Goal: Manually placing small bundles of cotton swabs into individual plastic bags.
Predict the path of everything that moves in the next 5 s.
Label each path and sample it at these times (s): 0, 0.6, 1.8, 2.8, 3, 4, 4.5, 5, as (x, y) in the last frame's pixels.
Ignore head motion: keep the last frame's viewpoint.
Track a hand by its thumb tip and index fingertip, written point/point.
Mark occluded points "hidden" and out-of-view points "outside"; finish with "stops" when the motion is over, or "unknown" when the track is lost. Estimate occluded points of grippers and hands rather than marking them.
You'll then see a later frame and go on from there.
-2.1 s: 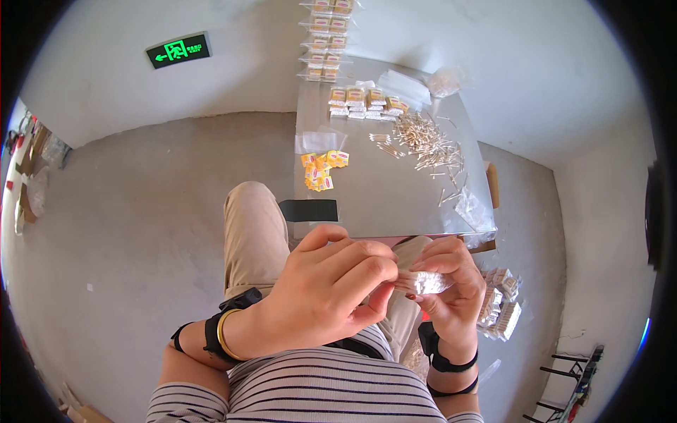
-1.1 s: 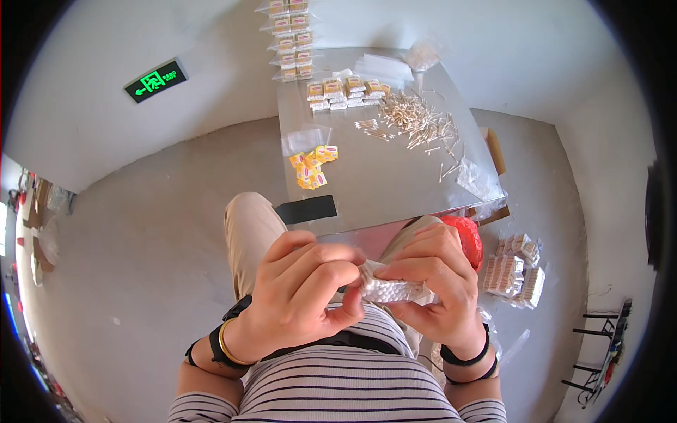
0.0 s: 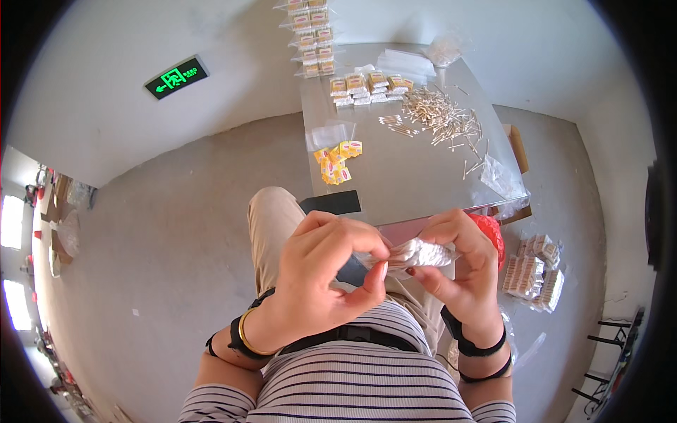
clear bag of cotton swabs with yellow label: (418, 255) (421, 247) (410, 274) (413, 281) (410, 284) (420, 284) (416, 285) (415, 285)
left hand: (376, 263)/(376, 253) (383, 258)/(387, 246) (385, 280)/(384, 260) (372, 303)/(384, 298) (384, 315)/(383, 297) (391, 291)/(393, 266) (384, 286)/(396, 266) (381, 283)/(395, 257)
right hand: (408, 274)/(419, 245) (410, 264)/(415, 241) (413, 286)/(402, 259) (403, 308)/(396, 276) (405, 308)/(401, 275) (410, 298)/(408, 269) (405, 299)/(406, 268) (405, 301)/(405, 269)

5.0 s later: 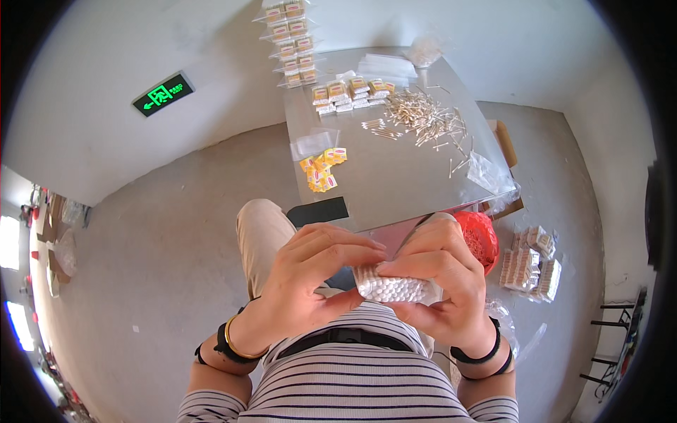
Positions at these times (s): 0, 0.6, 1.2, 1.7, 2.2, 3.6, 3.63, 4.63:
clear bag of cotton swabs with yellow label: (397, 286) (372, 262) (364, 257) (355, 259) (355, 267) (352, 267) (352, 267) (356, 280)
left hand: (365, 286)/(375, 259) (363, 280)/(357, 252) (342, 256)/(348, 224) (326, 246)/(341, 215) (341, 280)/(309, 221) (335, 226)/(355, 218) (336, 226)/(356, 218) (348, 249)/(360, 223)
right hand: (388, 302)/(384, 271) (391, 280)/(400, 253) (395, 286)/(396, 240) (395, 284)/(386, 245) (407, 291)/(397, 260) (394, 280)/(388, 247) (394, 280)/(389, 248) (392, 290)/(392, 266)

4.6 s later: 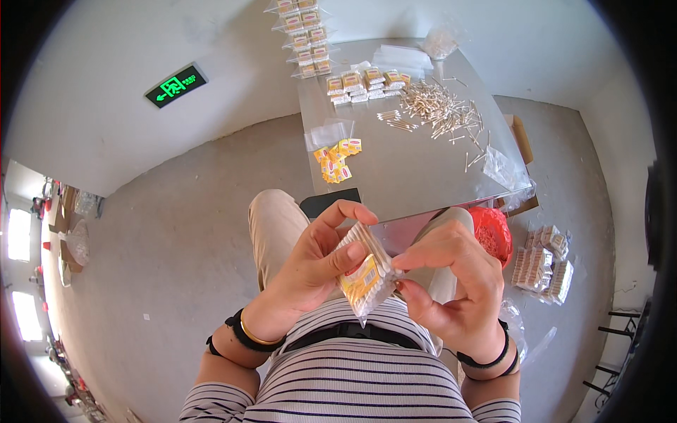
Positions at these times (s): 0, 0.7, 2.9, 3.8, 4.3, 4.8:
clear bag of cotton swabs with yellow label: (366, 274) (367, 279) (364, 254) (385, 282) (389, 285) (386, 218)
left hand: (358, 242)/(372, 216) (358, 244)/(370, 236) (349, 267)/(343, 219) (375, 299)/(378, 274) (374, 304)/(375, 276) (364, 235)/(349, 205)
right hand: (402, 286)/(403, 261) (398, 286)/(401, 262) (364, 291)/(379, 243) (403, 296)/(397, 266) (399, 301)/(396, 267) (395, 254)/(393, 233)

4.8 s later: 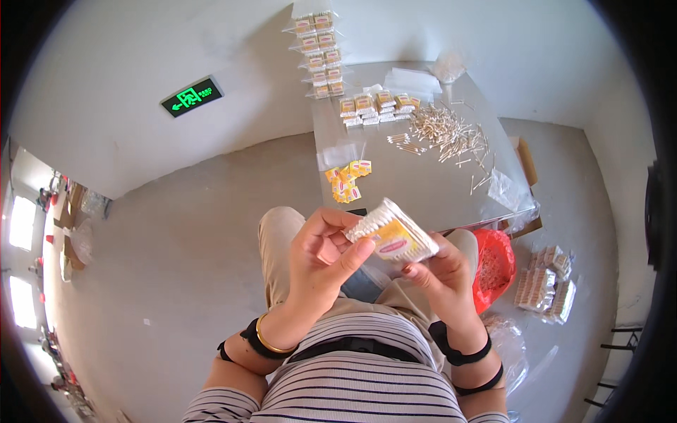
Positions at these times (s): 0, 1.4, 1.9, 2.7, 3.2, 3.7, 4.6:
clear bag of cotton swabs with yellow label: (394, 236) (370, 211) (385, 209) (408, 221) (405, 186) (409, 212) (407, 253)
left hand: (373, 251)/(360, 223) (358, 200)/(369, 207) (364, 218)/(363, 213) (284, 237)/(291, 233) (347, 211)/(351, 206) (417, 221)/(418, 196) (430, 264)/(437, 228)
right hand: (401, 270)/(399, 251) (388, 188)/(391, 206) (398, 183)/(398, 202) (409, 202)/(415, 210) (426, 171)/(422, 188) (398, 230)/(393, 215) (383, 243)/(370, 228)

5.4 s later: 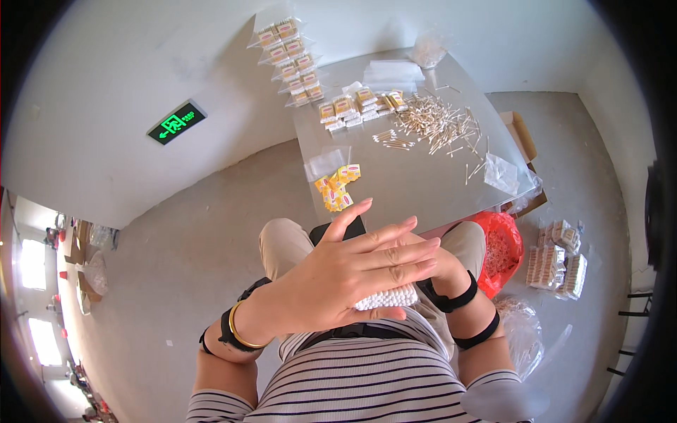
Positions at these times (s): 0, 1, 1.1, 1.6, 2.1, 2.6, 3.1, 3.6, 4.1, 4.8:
clear bag of cotton swabs with yellow label: (385, 296) (381, 293) (381, 293) (384, 273) (390, 275) (390, 275) (387, 275) (381, 280) (383, 290) (374, 302)
left hand: (405, 317)/(431, 266) (399, 299)/(420, 254) (397, 298)/(419, 254) (387, 294)/(383, 262) (379, 293)/(389, 282) (382, 297)/(374, 276) (378, 297)/(358, 280) (375, 299)/(349, 279) (364, 304)/(359, 311) (356, 320)/(355, 327)
right hand: (367, 276)/(354, 266) (359, 270)/(348, 261) (360, 271)/(348, 262) (365, 271)/(346, 260) (366, 271)/(343, 256) (363, 276)/(341, 264) (362, 277)/(338, 251) (379, 289)/(374, 262) (392, 298)/(379, 289) (393, 308)/(372, 307)

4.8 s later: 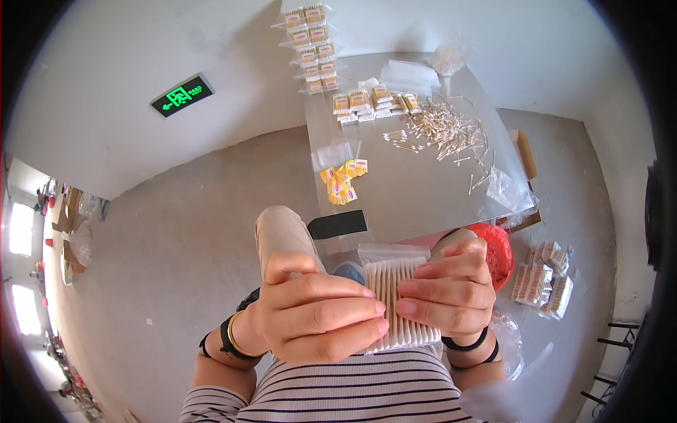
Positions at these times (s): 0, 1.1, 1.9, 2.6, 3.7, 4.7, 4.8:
clear bag of cotton swabs with yellow label: (398, 300) (391, 310) (386, 321) (384, 320) (390, 300) (389, 272) (389, 272)
left hand: (377, 318)/(380, 326) (368, 326)/(370, 338) (373, 322)/(371, 316) (372, 331)/(366, 311) (367, 314)/(368, 299) (371, 271)/(374, 244) (372, 269)/(374, 243)
right hand: (413, 308)/(398, 305) (406, 316)/(391, 317) (387, 337)/(384, 316) (375, 342)/(379, 313) (388, 313)/(387, 289) (393, 272)/(392, 258) (393, 271)/(393, 256)

